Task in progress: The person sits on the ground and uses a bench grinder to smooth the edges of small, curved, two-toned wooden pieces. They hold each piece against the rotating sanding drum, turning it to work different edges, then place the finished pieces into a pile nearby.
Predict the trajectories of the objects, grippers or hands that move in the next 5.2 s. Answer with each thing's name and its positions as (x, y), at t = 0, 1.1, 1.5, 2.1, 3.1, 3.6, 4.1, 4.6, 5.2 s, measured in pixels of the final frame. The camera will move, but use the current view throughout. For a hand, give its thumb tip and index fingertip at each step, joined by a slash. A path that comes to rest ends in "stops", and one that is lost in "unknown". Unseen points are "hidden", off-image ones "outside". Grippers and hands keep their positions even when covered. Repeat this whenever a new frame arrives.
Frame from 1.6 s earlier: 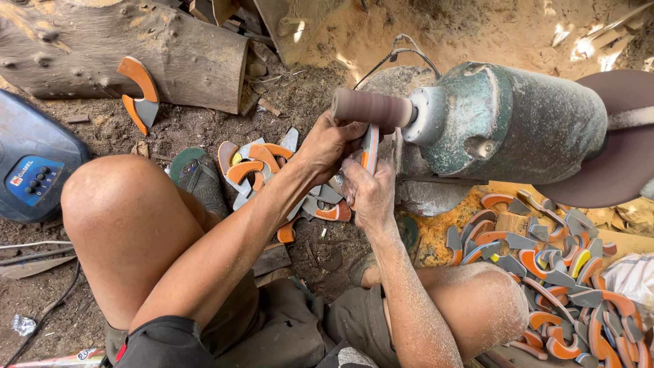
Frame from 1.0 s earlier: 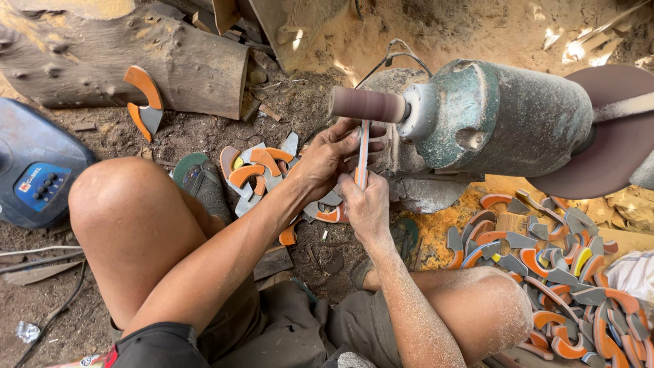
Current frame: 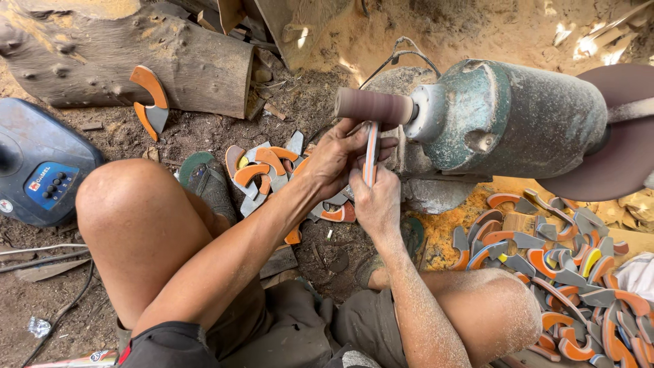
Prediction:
curved orange and gray wooden piece: (371, 155) (367, 146) (371, 175) (363, 175) (369, 142) (365, 171) (364, 182) (373, 156) (375, 150)
left hand: (367, 130)/(377, 115) (360, 113)/(364, 96) (365, 140)/(369, 122) (357, 130)/(370, 125) (364, 101)/(369, 88) (368, 122)/(381, 119) (363, 137)/(381, 128) (364, 110)/(376, 116) (368, 106)/(377, 108)
right hand: (356, 173)/(358, 186) (350, 143)/(351, 148) (354, 178)/(353, 188) (370, 158)/(357, 161) (377, 119)/(362, 118) (371, 154)/(362, 158) (381, 156)/(363, 171) (385, 129)/(372, 133) (384, 129)/(373, 130)

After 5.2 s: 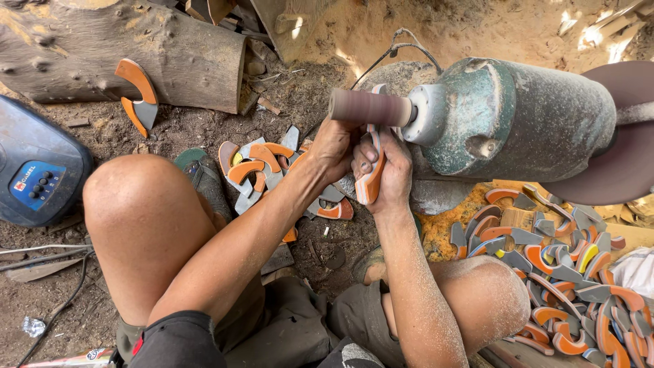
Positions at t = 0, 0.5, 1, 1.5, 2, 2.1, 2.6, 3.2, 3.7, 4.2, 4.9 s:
curved orange and gray wooden piece: (375, 153) (373, 186) (363, 173) (366, 146) (361, 170) (359, 175) (364, 225) hidden hidden hidden hidden
curved orange and gray wooden piece: hidden hidden hidden hidden hidden hidden (288, 219) (295, 209) (361, 208) (370, 170) (365, 159)
left hand: (369, 108)/(377, 110) (365, 145)/(379, 130) (361, 129)/(369, 115) (359, 91)/(367, 85) (364, 118)/(371, 115) (361, 126)/(370, 123) (322, 171)/(319, 175) (289, 219)/(302, 208) (341, 174)/(346, 168) (363, 147)/(374, 137) (361, 137)/(372, 127)
right hand: (384, 133)/(373, 134) (389, 166)/(370, 167) (373, 153)/(358, 160) (376, 121)/(358, 123) (368, 147)/(355, 152) (366, 153)/(353, 159) (363, 215)/(357, 213) (525, 253)/(542, 247) (346, 230)/(351, 206) (341, 177)/(341, 174) (341, 173)/(342, 174)

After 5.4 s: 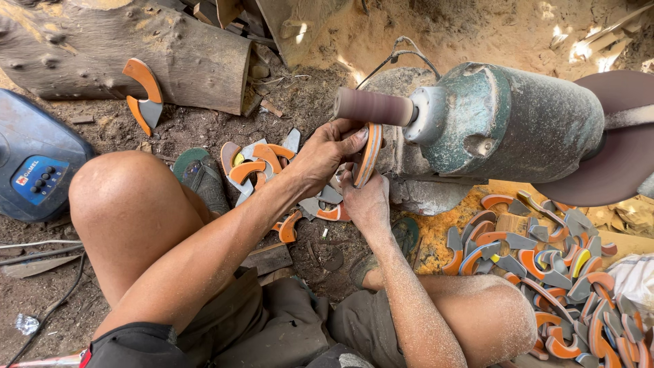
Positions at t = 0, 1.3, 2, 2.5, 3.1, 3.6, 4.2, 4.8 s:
curved orange and gray wooden piece: (369, 156) (369, 92) (367, 147) (367, 162) (367, 167) (364, 160) (363, 129) (363, 124)
left hand: (365, 135)/(376, 125) (359, 75)/(366, 79) (361, 119)/(365, 114) (365, 135)/(373, 124) (370, 143)/(377, 132) (367, 130)/(371, 133) (357, 83)/(361, 89) (358, 78)/(363, 80)
right hand: (344, 174)/(346, 175) (357, 148)/(355, 153) (352, 168)/(350, 163) (351, 184)/(351, 169) (325, 183)/(327, 180) (327, 178)/(323, 181) (342, 156)/(337, 157) (344, 151)/(339, 155)

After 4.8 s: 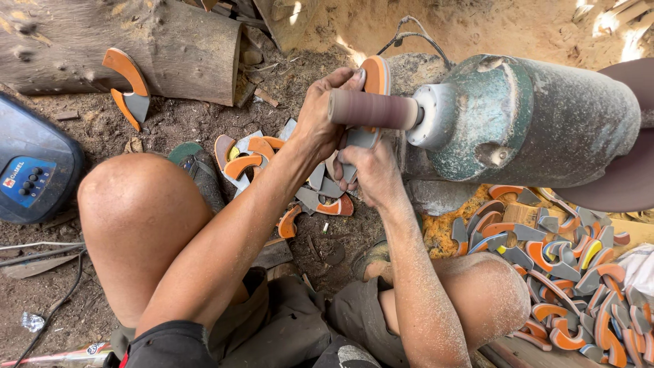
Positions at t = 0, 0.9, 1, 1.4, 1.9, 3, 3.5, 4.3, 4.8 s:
curved orange and gray wooden piece: (366, 131) (365, 184) (364, 182) (362, 163) (363, 129) (361, 162) (367, 170) (384, 171) (385, 163)
left hand: (358, 73)/(364, 74) (369, 148)/(378, 137) (366, 144)/(374, 139) (356, 117)/(363, 117) (354, 74)/(365, 83) (361, 116)/(368, 118) (362, 149)/(371, 120) (372, 148)/(393, 131) (372, 120)/(385, 111)
right hand: (344, 156)/(339, 160) (312, 200)/(308, 189) (310, 197)/(304, 186) (325, 183)/(324, 180) (339, 153)/(338, 146) (319, 182)/(316, 171) (351, 205)/(355, 174) (407, 179)/(398, 185) (405, 165)/(393, 177)

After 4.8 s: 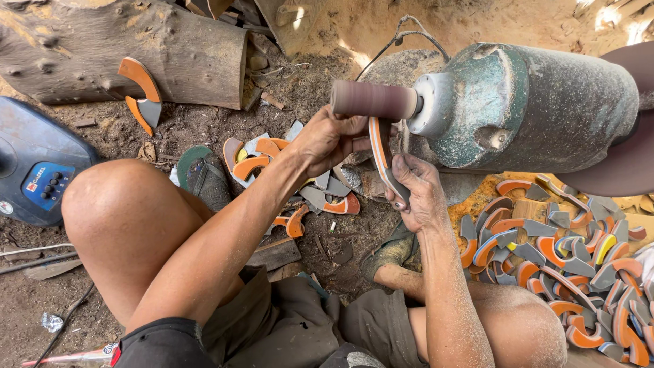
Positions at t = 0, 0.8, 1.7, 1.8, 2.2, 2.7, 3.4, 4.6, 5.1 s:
curved orange and gray wooden piece: (381, 155) (379, 91) (380, 166) (381, 167) (376, 168) (373, 139) (372, 127) (374, 169) (363, 166)
left hand: (367, 113)/(379, 105) (370, 54)/(376, 46) (366, 134)/(380, 111) (368, 142)/(381, 118) (361, 145)/(384, 123) (363, 98)/(364, 92) (359, 79)/(362, 76) (375, 163)/(373, 144) (359, 123)/(370, 109)
right hand: (401, 157)/(391, 170) (390, 121)/(382, 131) (400, 171)/(390, 180) (403, 174)/(390, 181) (396, 178)/(378, 176) (375, 153)/(365, 164) (376, 138)/(364, 150) (390, 172)/(380, 148) (377, 144)/(360, 156)

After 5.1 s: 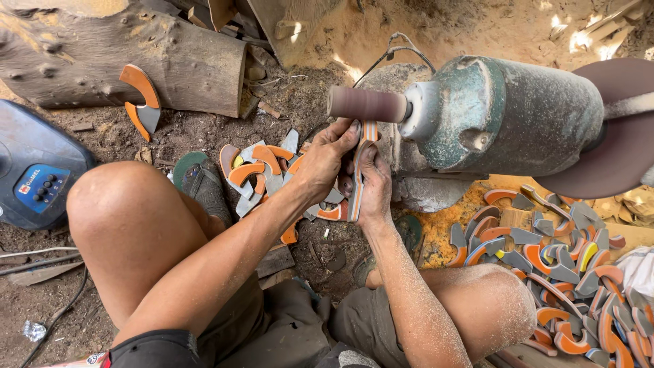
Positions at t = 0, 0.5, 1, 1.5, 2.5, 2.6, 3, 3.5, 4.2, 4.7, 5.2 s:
curved orange and gray wooden piece: (360, 169) (357, 162) (359, 166) (359, 169) (382, 85) (382, 84) (378, 84) (368, 122) (369, 126) (366, 141) (374, 130)
left hand: (356, 128)/(367, 116) (356, 121)/(360, 130) (358, 120)/(363, 134) (354, 131)/(364, 120) (362, 100)/(367, 85) (363, 99)/(366, 83) (364, 101)/(368, 88) (355, 118)/(365, 119) (359, 113)/(370, 116) (352, 146)/(359, 137) (356, 122)/(369, 111)
right hand: (373, 148)/(356, 159) (370, 135)/(358, 146) (372, 138)/(359, 149) (378, 154)/(348, 167) (353, 126)/(350, 132) (352, 125)/(351, 133) (353, 132)/(352, 129) (349, 151)/(349, 166) (357, 151)/(370, 152) (356, 172)/(369, 173) (371, 151)/(377, 155)

